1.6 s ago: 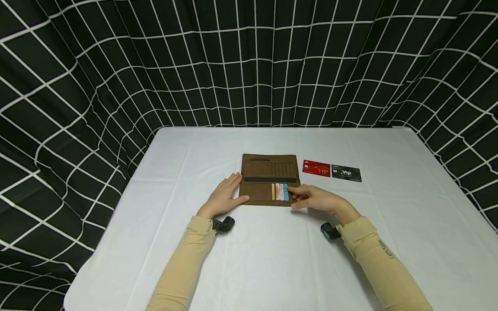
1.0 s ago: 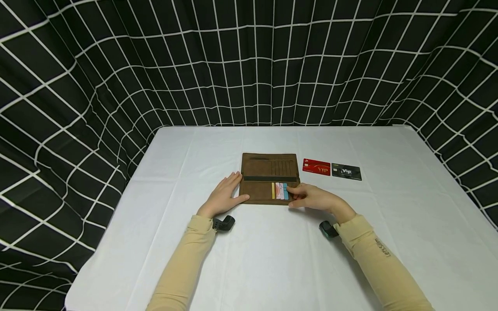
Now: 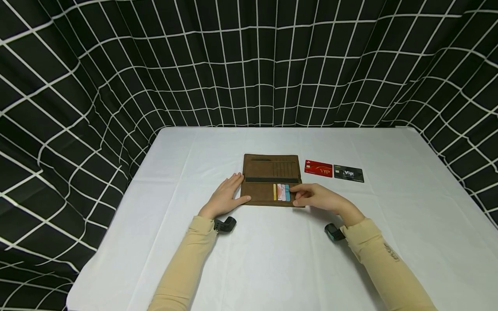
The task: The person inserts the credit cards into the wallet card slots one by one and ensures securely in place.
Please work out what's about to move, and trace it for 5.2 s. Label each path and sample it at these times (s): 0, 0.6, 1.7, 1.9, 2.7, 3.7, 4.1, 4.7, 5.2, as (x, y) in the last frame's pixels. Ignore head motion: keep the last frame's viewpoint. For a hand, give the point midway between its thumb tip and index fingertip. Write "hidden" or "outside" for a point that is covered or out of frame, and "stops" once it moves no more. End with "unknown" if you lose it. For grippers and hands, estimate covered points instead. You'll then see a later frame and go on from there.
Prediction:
right hand: (297, 198) (314, 186) (353, 167) (358, 167) (362, 174) (364, 176) (368, 173) stops

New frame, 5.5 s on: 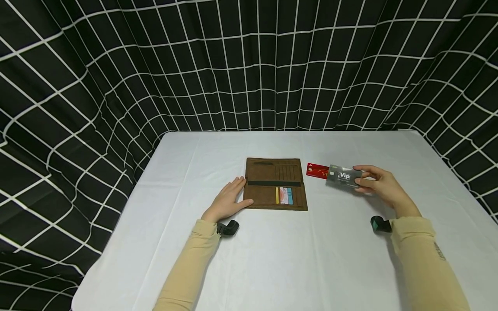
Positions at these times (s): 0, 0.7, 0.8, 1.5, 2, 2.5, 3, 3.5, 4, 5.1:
black VIP card: (344, 176) (325, 183) (321, 184) (311, 186) (308, 187) (308, 190) (306, 193) (306, 196) (305, 196) (300, 196)
right hand: (358, 175) (340, 180) (337, 181) (325, 184) (321, 186) (321, 188) (320, 191) (319, 194) (317, 193) (312, 192)

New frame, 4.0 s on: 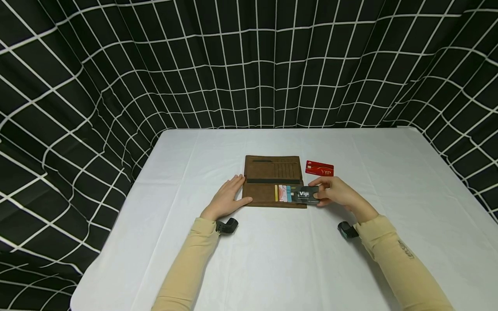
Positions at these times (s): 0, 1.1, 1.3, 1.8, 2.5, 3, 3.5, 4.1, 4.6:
black VIP card: (304, 194) (299, 194) (299, 193) (299, 193) (298, 194) stops
right hand: (317, 191) (312, 190) (313, 190) (314, 190) (312, 191) (308, 190) (307, 191) stops

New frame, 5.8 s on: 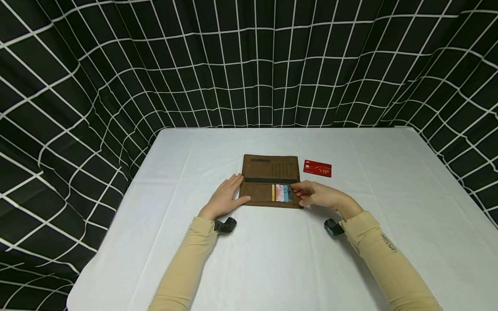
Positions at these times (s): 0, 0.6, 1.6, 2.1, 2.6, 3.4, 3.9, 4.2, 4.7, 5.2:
right hand: (300, 195) (299, 194) (323, 175) (337, 164) (335, 165) (333, 167) (331, 170) (332, 171) (334, 170) (337, 167)

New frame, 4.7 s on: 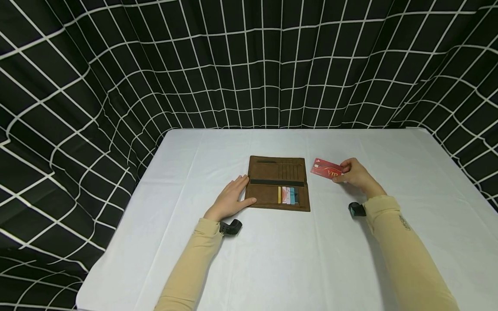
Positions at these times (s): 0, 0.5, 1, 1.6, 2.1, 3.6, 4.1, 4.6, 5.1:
red VIP card: (328, 169) (326, 170) (328, 168) (317, 179) (317, 188) (314, 197) (313, 198) (311, 197) (307, 197)
right hand: (342, 172) (345, 169) (346, 169) (335, 179) (334, 186) (330, 194) (328, 193) (324, 194) (317, 194)

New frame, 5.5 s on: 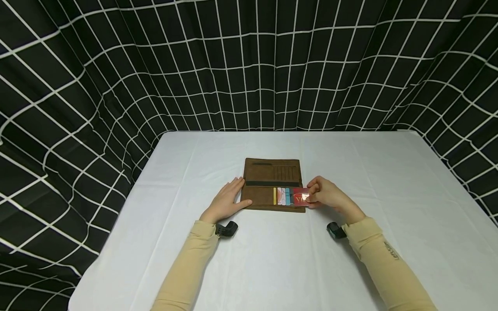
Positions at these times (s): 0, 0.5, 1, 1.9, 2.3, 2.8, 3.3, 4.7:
right hand: (313, 194) (313, 195) (312, 196) (310, 197) (308, 197) (307, 197) (305, 197) (301, 196)

